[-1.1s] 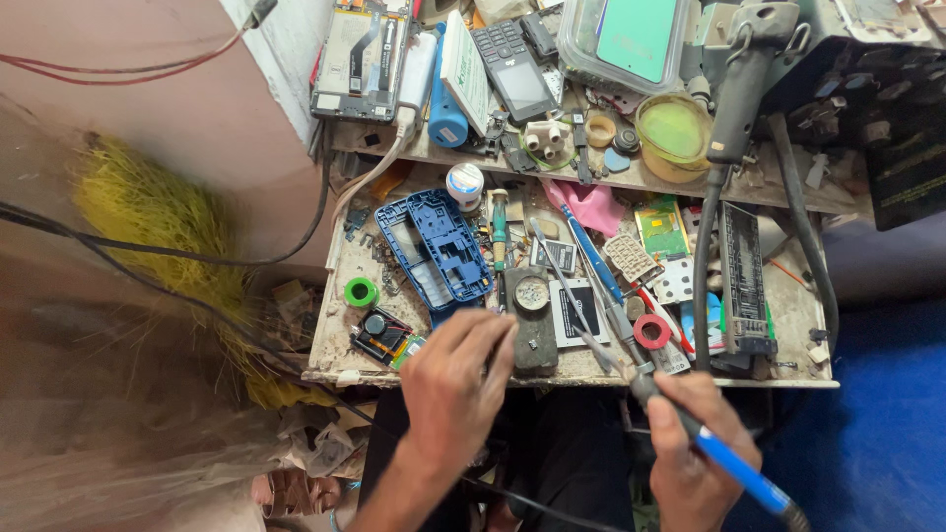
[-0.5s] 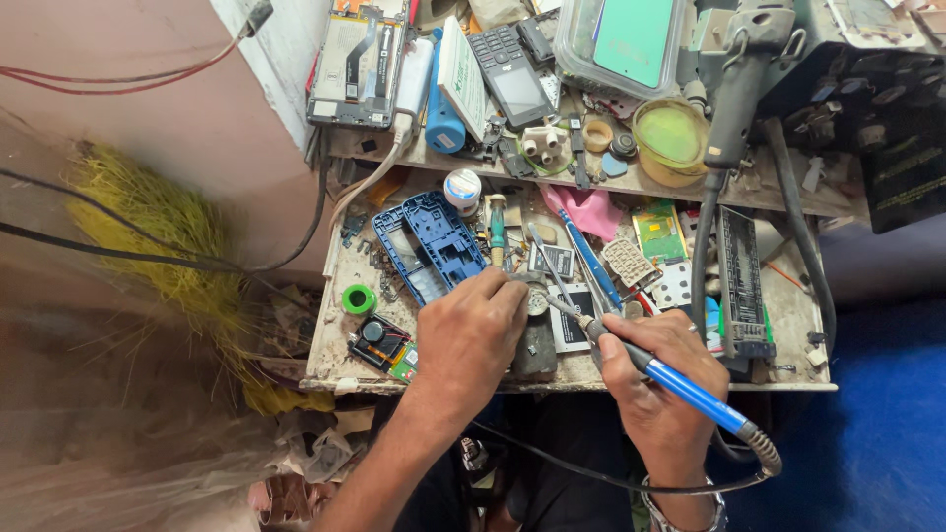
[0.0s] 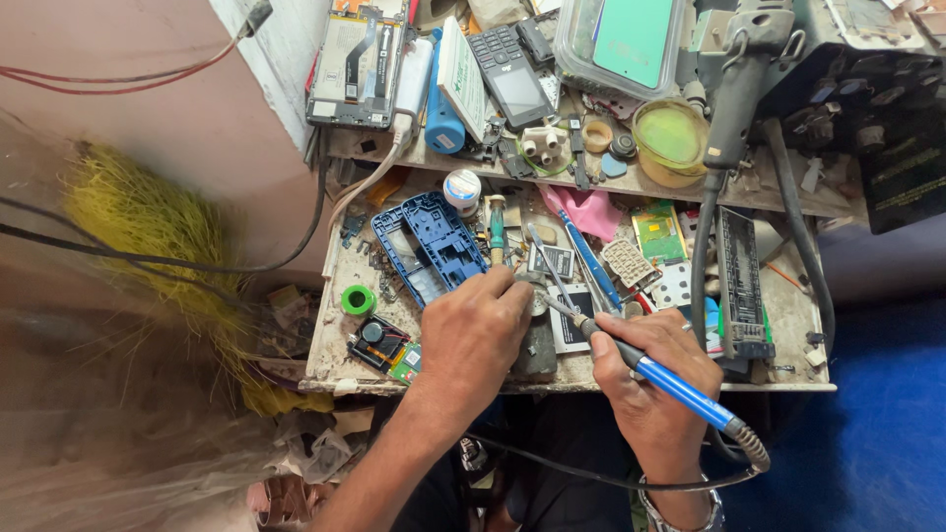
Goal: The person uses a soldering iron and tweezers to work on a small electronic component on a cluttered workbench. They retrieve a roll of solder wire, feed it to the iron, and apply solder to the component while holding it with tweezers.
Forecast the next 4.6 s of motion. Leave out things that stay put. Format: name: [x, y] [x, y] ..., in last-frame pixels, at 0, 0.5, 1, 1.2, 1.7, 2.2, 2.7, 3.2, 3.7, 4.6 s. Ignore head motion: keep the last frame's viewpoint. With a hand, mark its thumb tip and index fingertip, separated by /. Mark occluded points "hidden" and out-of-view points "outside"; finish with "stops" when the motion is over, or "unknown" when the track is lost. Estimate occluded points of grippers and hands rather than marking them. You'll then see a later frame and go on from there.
blue-handled soldering iron: [653, 371] [729, 408] [662, 446] [657, 451] [637, 446] [619, 429] [637, 450] [661, 453] [654, 452] [649, 457]
short thin piece of wire: [532, 282] [527, 316] [522, 352] [523, 351] [552, 408] [543, 391] [535, 371] [527, 351] stops
left hand: [528, 305]/[520, 307] [515, 323]/[511, 308] [515, 374]/[511, 351] [514, 376]/[513, 350] [539, 413]/[532, 397] [525, 399]/[520, 386] [508, 380]/[512, 350] [511, 374]/[517, 352] [517, 373]/[519, 350] [520, 365]/[517, 352]
right hand: [595, 333]/[605, 314] [694, 378]/[692, 360] [629, 423]/[633, 400] [624, 426]/[630, 402] [604, 432]/[621, 401] [575, 412]/[595, 382] [629, 446]/[637, 398] [638, 427]/[627, 411] [630, 422]/[621, 409] [635, 431]/[624, 421]

